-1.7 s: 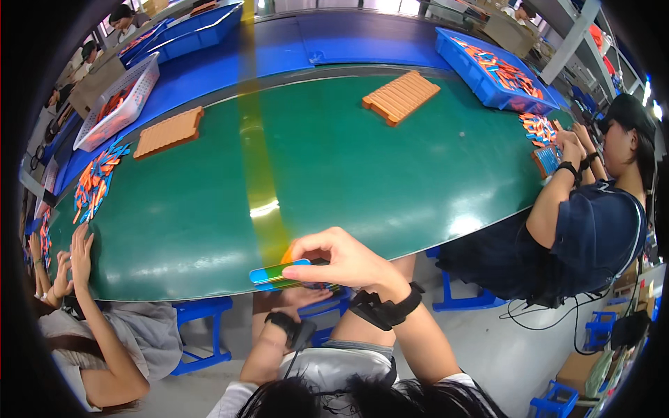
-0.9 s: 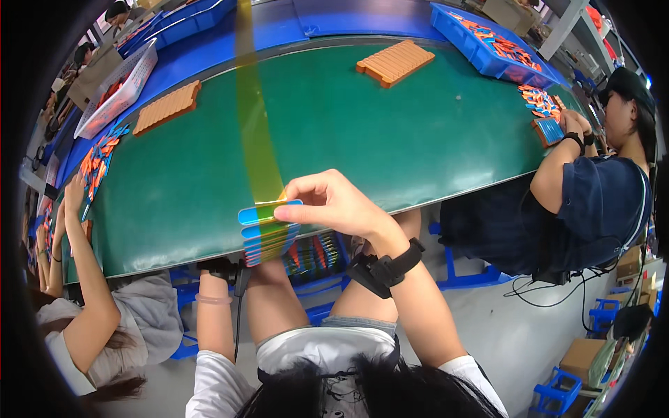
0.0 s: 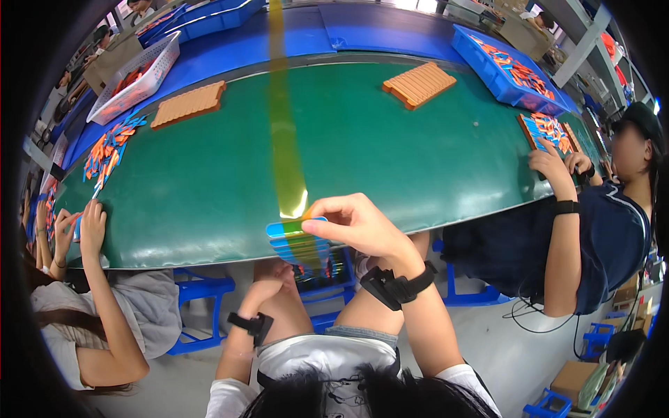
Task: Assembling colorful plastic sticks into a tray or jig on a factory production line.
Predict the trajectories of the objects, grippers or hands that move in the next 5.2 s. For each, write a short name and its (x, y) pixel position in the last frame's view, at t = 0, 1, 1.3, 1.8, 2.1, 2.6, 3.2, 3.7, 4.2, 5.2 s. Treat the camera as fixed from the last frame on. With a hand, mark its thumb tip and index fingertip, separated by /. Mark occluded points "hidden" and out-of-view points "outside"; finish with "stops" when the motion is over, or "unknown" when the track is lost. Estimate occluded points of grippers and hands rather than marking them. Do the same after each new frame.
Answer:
yellow tape strip with blue sticks: (299, 242) (294, 245) (290, 247) (266, 245) (223, 261) (277, 250) (324, 286) (329, 285) (328, 276) (307, 226)
orange grooved tray: (535, 138) (535, 138) (535, 138) (410, 159) (305, 189) (263, 182) (263, 182) (297, 198) (300, 190) (295, 191)
left hand: (290, 267)/(293, 266) (282, 241)/(280, 239) (277, 240)/(273, 240) (249, 231)/(246, 239) (202, 236)/(207, 248) (268, 251)/(265, 249) (283, 260)/(257, 227) (304, 294)/(282, 241) (302, 282)/(287, 248) (288, 279)/(300, 273)
right hand: (306, 229)/(305, 231) (319, 223)/(310, 223) (424, 237)/(455, 210) (407, 232)/(468, 176) (316, 280)/(378, 208) (281, 253)/(287, 246) (329, 282)/(332, 280) (343, 277)/(358, 262) (341, 269)/(362, 262) (319, 231)/(337, 217)

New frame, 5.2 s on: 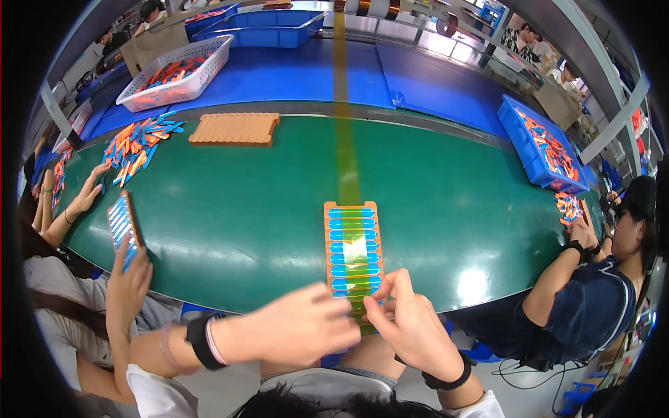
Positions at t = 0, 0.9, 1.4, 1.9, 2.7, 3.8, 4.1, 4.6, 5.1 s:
yellow tape strip with blue sticks: (358, 298) (356, 269) (356, 259) (355, 260) (353, 263) (357, 273) (337, 262) (311, 256) (325, 260)
orange grooved tray: (353, 256) (353, 256) (353, 256) (353, 256) (350, 259) (350, 267) (362, 252) (347, 277) (462, 221)
left hand: (329, 339)/(343, 337) (358, 169)/(358, 174) (364, 163)/(334, 156) (342, 212)/(330, 193) (342, 348)/(319, 312) (336, 200)/(359, 206) (313, 193)/(335, 196) (309, 186)/(320, 188) (316, 197)/(331, 199)
right hand: (368, 304)/(387, 294) (352, 176)/(367, 174) (405, 194)/(422, 163) (373, 205)/(383, 197) (364, 354)/(383, 319) (387, 325)/(373, 315) (368, 258)/(400, 217) (331, 249)/(359, 204) (456, 236)/(440, 198)

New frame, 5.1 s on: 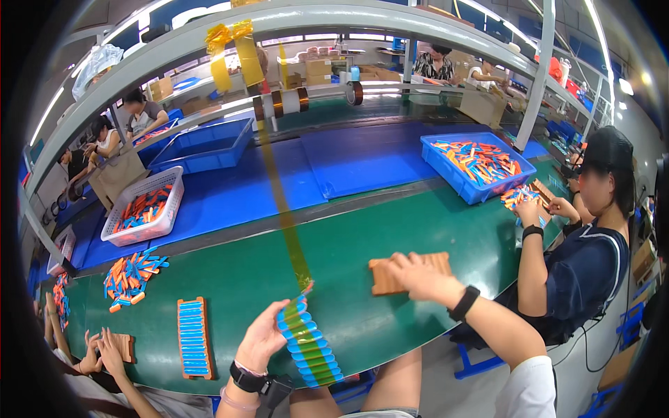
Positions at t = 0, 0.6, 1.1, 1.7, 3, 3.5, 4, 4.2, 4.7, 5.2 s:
yellow tape strip with blue sticks: (307, 342) (321, 336) (329, 333) (328, 328) (357, 389) (356, 386) (352, 380) (344, 371) (334, 352) (334, 341)
orange grooved tray: (408, 274) (416, 211) stops
orange grooved tray: (193, 338) (193, 338) (193, 338) (202, 340) (328, 341) stops
left hand: (284, 300)/(295, 298) (309, 307)/(321, 297) (274, 351)/(264, 334) (214, 380)/(192, 353) (342, 398)/(315, 366) (332, 395)/(330, 377) (335, 400)/(335, 397) (337, 400)/(338, 396) (293, 263)/(274, 255) (305, 262)/(311, 265)
right hand: (411, 285)/(385, 261) (324, 271)/(335, 290) (312, 286)/(309, 292) (319, 274)/(313, 275) (367, 384)/(374, 371) (363, 380)/(377, 371) (370, 380)/(382, 371) (366, 359)/(373, 350) (340, 364)/(359, 355) (318, 323)/(336, 317)

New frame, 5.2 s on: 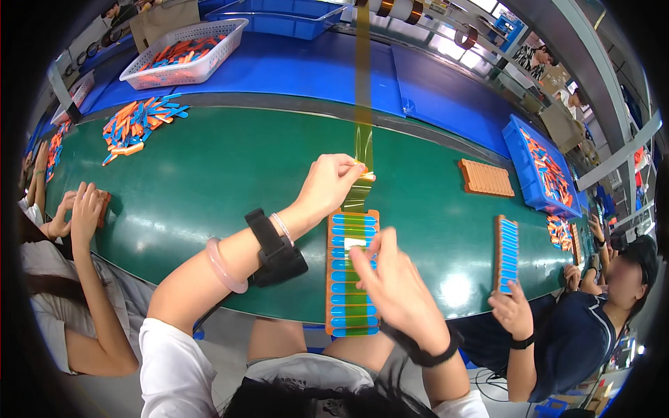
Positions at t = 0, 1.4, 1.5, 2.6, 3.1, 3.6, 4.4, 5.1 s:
yellow tape strip with blue sticks: (356, 277) (369, 269) (366, 269) (291, 269) (306, 267) (340, 275) (355, 348) (352, 343)
orange grooved tray: (352, 272) (235, 138) (232, 134) (232, 127) stops
orange grooved tray: (506, 256) (506, 256) (506, 256) (425, 269) (341, 228) (343, 257) (338, 244) (350, 275)
left hand: (362, 167)/(364, 174) (214, 150)/(236, 115) (212, 145)/(235, 110) (282, 199)/(296, 210) (303, 205)/(307, 213) (350, 219)/(350, 225) (324, 304)/(314, 270) (326, 343)/(321, 309)
right hand: (356, 251)/(376, 250) (401, 216)/(381, 224) (398, 217)/(379, 225) (399, 327)/(453, 284) (339, 275)/(362, 235) (369, 218)/(360, 221) (367, 346)/(374, 337) (367, 336)/(383, 330)

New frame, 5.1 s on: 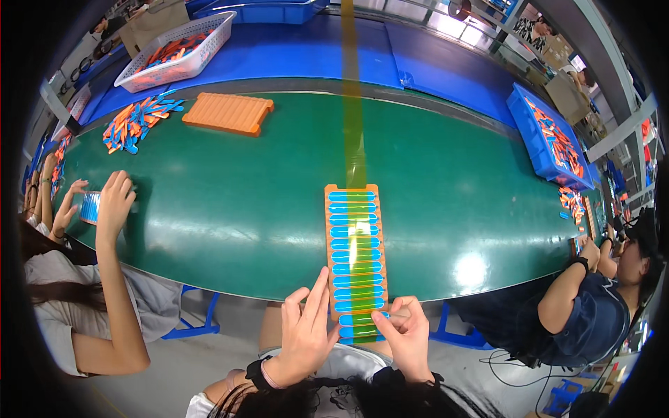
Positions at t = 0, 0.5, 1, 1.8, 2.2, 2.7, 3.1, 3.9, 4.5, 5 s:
yellow tape strip with blue sticks: (363, 325) (361, 319) (362, 290) (362, 258) (362, 255) (363, 254) (359, 250) (330, 251) (327, 250) (366, 253)
orange grooved tray: (355, 252) (356, 250) (356, 250) (356, 250) (356, 250) (356, 250) (356, 250) (474, 162) (483, 143) (483, 143)
orange grooved tray: (92, 207) (92, 207) (92, 207) (92, 207) (92, 207) (92, 207) (92, 207) (92, 207) (201, 194) (318, 224)
left hand: (335, 325)/(327, 289) (326, 321)/(329, 312) (331, 328)/(333, 325) (362, 122)/(367, 135) (361, 138)/(367, 150) (370, 152)/(359, 147) (373, 165)/(359, 167) (182, 252)/(137, 231) (202, 250)/(184, 218) (326, 285)/(303, 251)
right hand: (377, 316)/(393, 310) (375, 313)/(393, 308) (418, 292)/(428, 289) (367, 286)/(378, 273) (358, 199)/(372, 195) (380, 166)/(388, 159) (409, 186)/(419, 164) (476, 178)/(448, 149) (334, 203)/(337, 210) (407, 196)/(399, 202)

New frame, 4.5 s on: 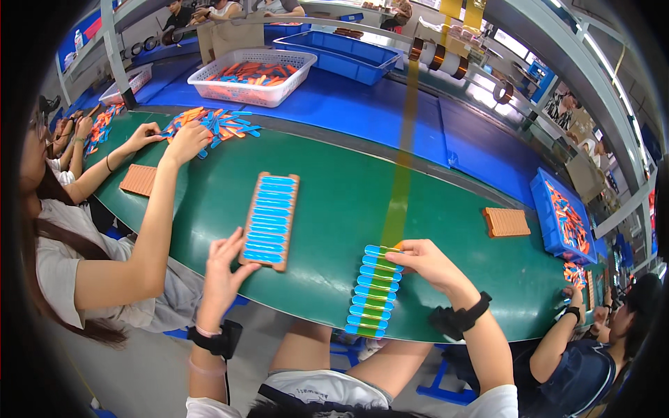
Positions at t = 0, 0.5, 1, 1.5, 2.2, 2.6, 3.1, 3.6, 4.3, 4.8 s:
yellow tape strip with blue sticks: (375, 291) (415, 294) (375, 363) (387, 357) (388, 352) (394, 335) (397, 325) (400, 319) (403, 302) (401, 301)
orange grooved tray: (270, 220) (379, 269) (383, 280) (402, 294) stops
left hand: (254, 269)/(246, 236) (362, 320)/(352, 289) (361, 333)/(357, 295) (365, 356)/(372, 315) (364, 355)/(365, 357) (365, 356)/(363, 359) (358, 345)/(361, 342) (358, 325)/(365, 321) (418, 191)/(413, 199) (416, 206)/(414, 214)
right hand: (388, 255)/(386, 261) (450, 257)/(443, 262) (381, 362)/(380, 356) (403, 354)/(417, 351) (401, 352)/(417, 353) (421, 330)/(435, 328) (407, 332)/(424, 327) (407, 334)/(426, 331) (397, 328)/(417, 323) (406, 250)/(420, 243)

